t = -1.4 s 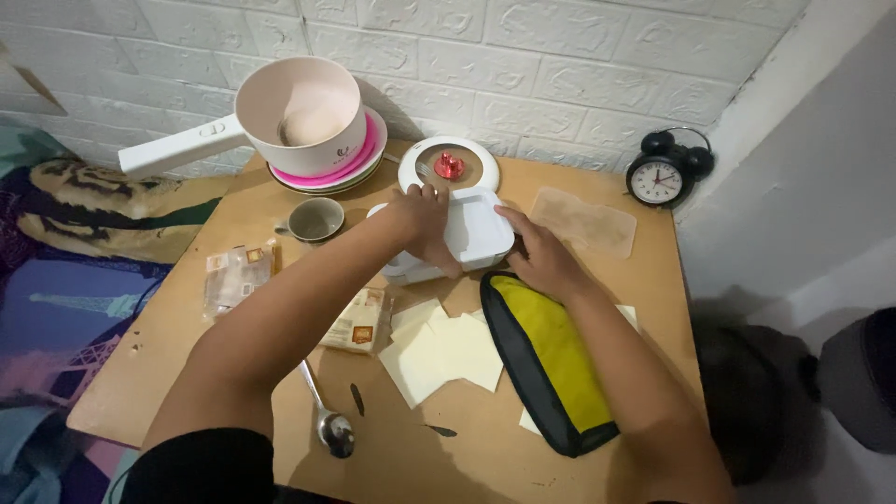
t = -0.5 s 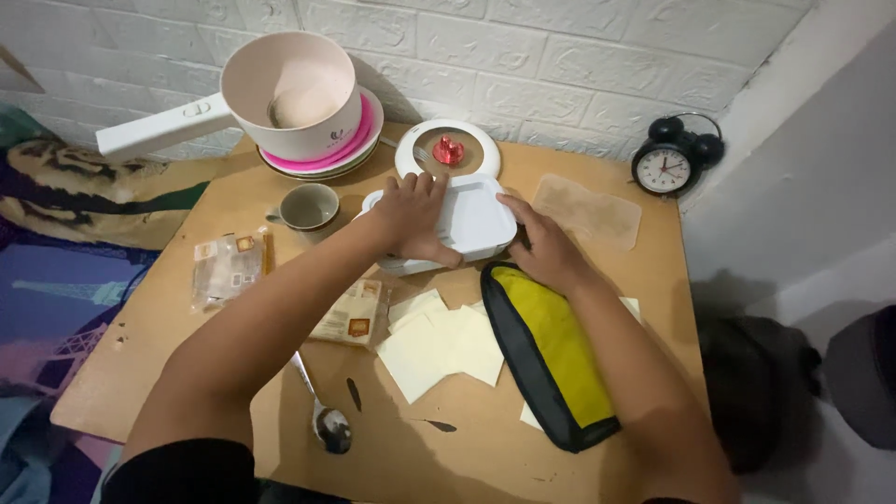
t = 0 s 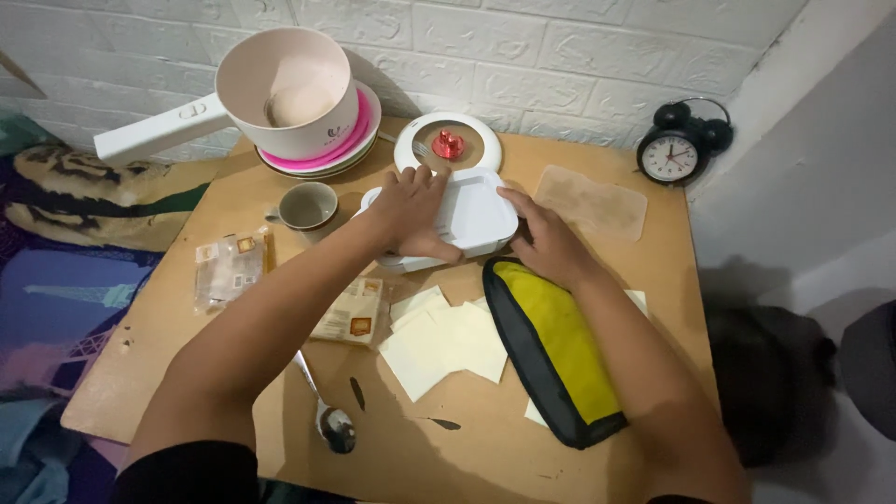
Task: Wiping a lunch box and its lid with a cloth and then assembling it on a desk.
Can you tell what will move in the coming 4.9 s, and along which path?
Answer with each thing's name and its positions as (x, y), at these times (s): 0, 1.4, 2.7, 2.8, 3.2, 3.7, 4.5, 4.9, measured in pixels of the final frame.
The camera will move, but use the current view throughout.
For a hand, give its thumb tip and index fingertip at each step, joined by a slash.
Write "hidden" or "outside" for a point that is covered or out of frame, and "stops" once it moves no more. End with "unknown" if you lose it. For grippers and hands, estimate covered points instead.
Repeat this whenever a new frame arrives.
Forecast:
left hand: (450, 265)/(439, 170) (454, 269)/(451, 171) (458, 262)/(451, 167) (460, 266)/(450, 167) (459, 268)/(451, 171) (460, 272)/(455, 172) (368, 181)/(397, 177) (362, 172)/(391, 181)
right hand: (513, 233)/(499, 188) (512, 231)/(514, 174) (495, 209)/(524, 222) (497, 208)/(522, 223) (500, 205)/(520, 228) (495, 206)/(502, 226) (503, 213)/(517, 238) (504, 224)/(523, 245)

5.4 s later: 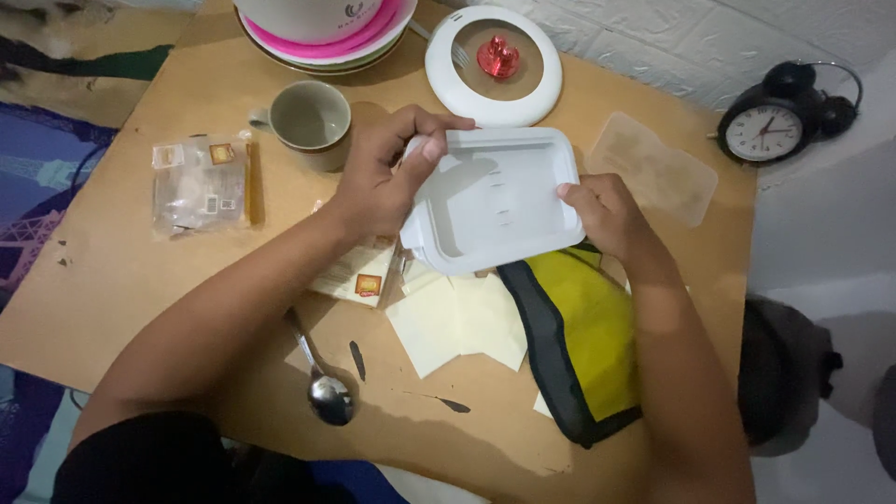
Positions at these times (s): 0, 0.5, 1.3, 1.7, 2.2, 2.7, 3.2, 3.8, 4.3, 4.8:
white plastic lunch box: (493, 197) (496, 200) (501, 189) (520, 198) (501, 189) (490, 192) stops
left hand: (438, 143)/(441, 149) (455, 159)/(461, 120) (447, 185)/(488, 145) (447, 208)/(494, 181) (434, 165)/(480, 135) (429, 159)/(468, 123) (433, 154)/(458, 121) (437, 161)/(443, 131) (457, 215)/(466, 126) (460, 261)/(466, 165)
right hand: (563, 192)/(571, 217) (566, 193)/(559, 201) (609, 183)/(586, 184) (628, 158)/(669, 125) (592, 190)/(628, 138) (588, 183)/(631, 137) stops

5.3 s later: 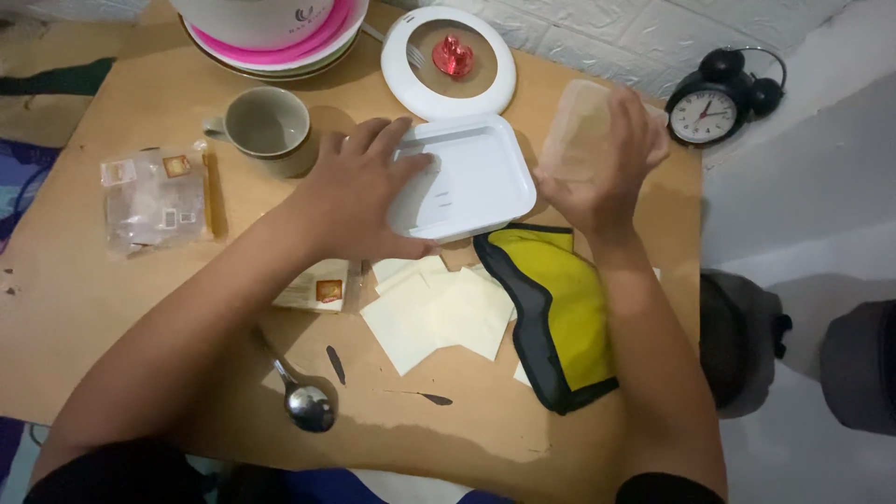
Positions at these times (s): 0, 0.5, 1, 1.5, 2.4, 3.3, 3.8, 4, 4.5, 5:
white plastic lunch box: (440, 181) (433, 93) stops
clear plastic hinged lid: (599, 133) (505, 178) (414, 61) (342, 41) (491, 132) (441, 196) (476, 141) (463, 138) (459, 112) (473, 125)
yellow and dark gray cloth: (550, 315) (550, 315) (550, 315) (552, 307) (563, 134) (540, 136) (560, 158) (553, 149) (508, 140) (510, 139)
left hand: (424, 253)/(424, 161) (454, 251)/(466, 198) (370, 110)/(402, 76) (324, 64)/(342, 8) (458, 212)/(486, 171) (423, 217)/(442, 202) (447, 218)/(462, 133) (439, 212)/(426, 86) (442, 214)/(412, 80) (438, 204)/(430, 88)
right hand: (532, 172)/(617, 101) (450, 268)/(497, 186) (613, 132)/(629, 127) (546, 232)/(555, 235) (480, 213)/(493, 163) (486, 206)/(497, 192) (495, 191)/(544, 198) (480, 188)/(515, 190) (430, 213)/(427, 193) (408, 212)/(416, 182)

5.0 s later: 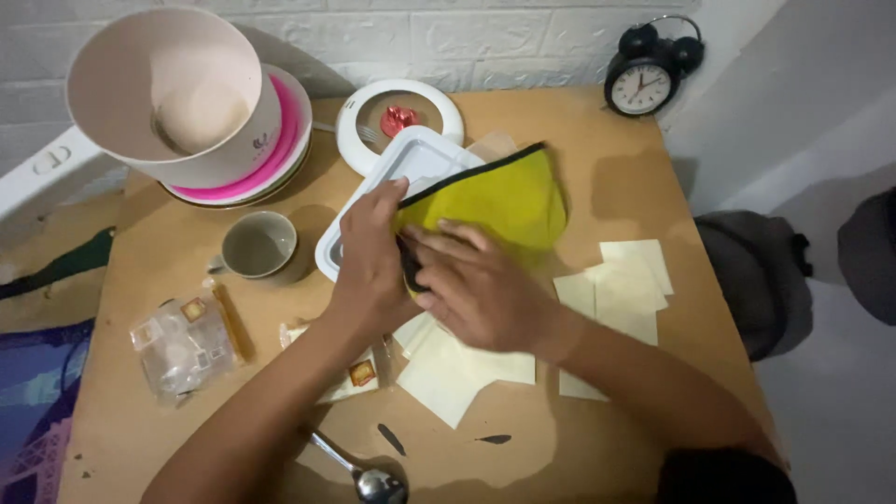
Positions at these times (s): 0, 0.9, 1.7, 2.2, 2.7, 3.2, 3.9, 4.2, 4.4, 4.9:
clear plastic hinged lid: (448, 203) (456, 231) (447, 234) (446, 243) (453, 241) (435, 253) (480, 238) (481, 236) (485, 233) (482, 242)
yellow and dark gray cloth: (483, 217) (527, 242) (518, 251) (506, 242) (531, 240) (506, 233) (697, 143) (610, 162) (598, 176) (688, 158)
left hand: (443, 274)/(400, 186) (455, 290)/(405, 175) (457, 291)/(424, 184) (451, 302)/(422, 182) (458, 294)/(424, 183) (450, 299)/(420, 185) (459, 298)/(416, 183) (458, 296)/(416, 181) (461, 293)/(419, 178) (459, 299)/(418, 187)
right hand: (418, 299)/(416, 268) (509, 219)/(517, 232) (508, 210)/(527, 219) (446, 290)/(439, 272) (509, 225)/(522, 229) (449, 292)/(445, 276) (831, 119)/(789, 74) (572, 198)/(570, 158) (527, 228)/(518, 176) (686, 176)/(691, 158)

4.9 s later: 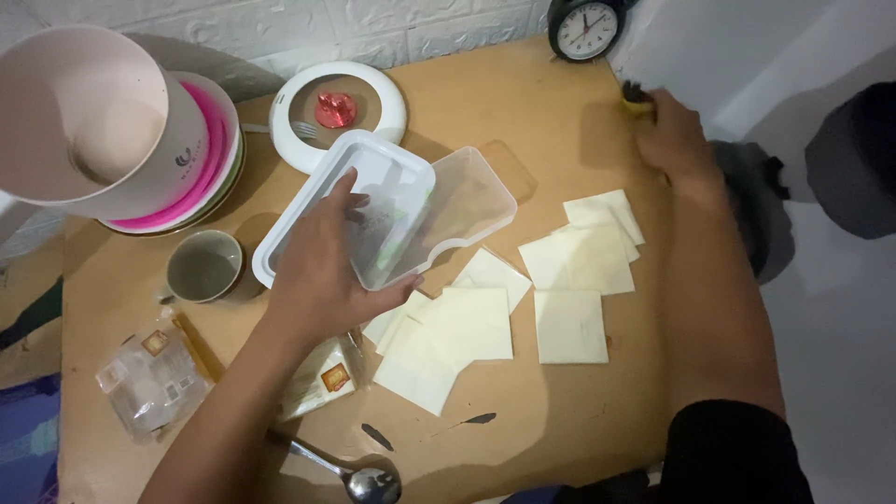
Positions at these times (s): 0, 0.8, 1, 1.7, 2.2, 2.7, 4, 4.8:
clear plastic hinged lid: (426, 220) (426, 217) (425, 215) (427, 214) (434, 216) (433, 217) (368, 226) (361, 236)
yellow and dark gray cloth: (637, 98) (519, 97) (543, 87) (543, 86) (545, 86) (543, 92) (430, 207) (408, 222)
left hand: (413, 282)/(347, 173) (413, 285)/(348, 173) (414, 283)/(351, 173) (415, 285)/(357, 174) (418, 288)/(364, 175) (417, 288)/(369, 176) (388, 283)/(324, 167) (320, 253)/(416, 283)
right hand: (641, 118)/(645, 98) (492, 150)/(495, 116) (510, 137)/(516, 105) (511, 139)/(514, 106) (515, 140)/(515, 109) (518, 145)/(508, 116) (466, 240)/(445, 226) (414, 288)/(411, 261)

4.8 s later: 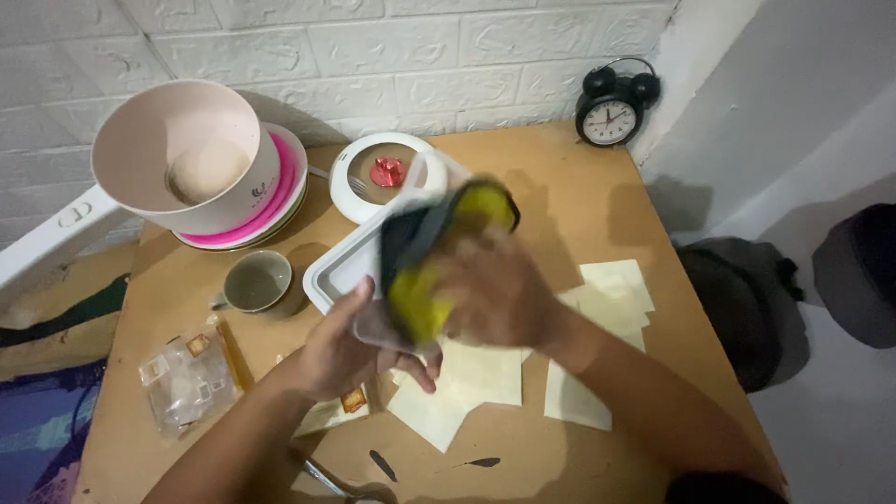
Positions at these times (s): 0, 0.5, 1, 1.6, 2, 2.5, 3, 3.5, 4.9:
clear plastic hinged lid: (399, 266) (344, 197) (384, 256) (404, 273) (414, 263) (420, 266) (411, 280) (420, 283) (450, 250)
yellow and dark gray cloth: (441, 259) (431, 283) (524, 224) (524, 224) (524, 224) (536, 255) (464, 237) (451, 218) (390, 277)
left hand: (362, 276)/(440, 315) (264, 241)/(379, 218) (307, 262)/(391, 255) (344, 271)/(359, 231) (391, 338)/(363, 224) (397, 330)/(369, 227) (408, 345)/(394, 243) (416, 350)/(401, 248) (394, 333)/(393, 245)
right hand: (438, 319)/(439, 294) (445, 343)/(445, 342) (466, 282)/(483, 171) (462, 316)/(451, 209) (468, 307)/(459, 216) (518, 229)/(533, 183) (458, 281)/(459, 260) (455, 262)/(459, 241) (390, 351)/(374, 311)

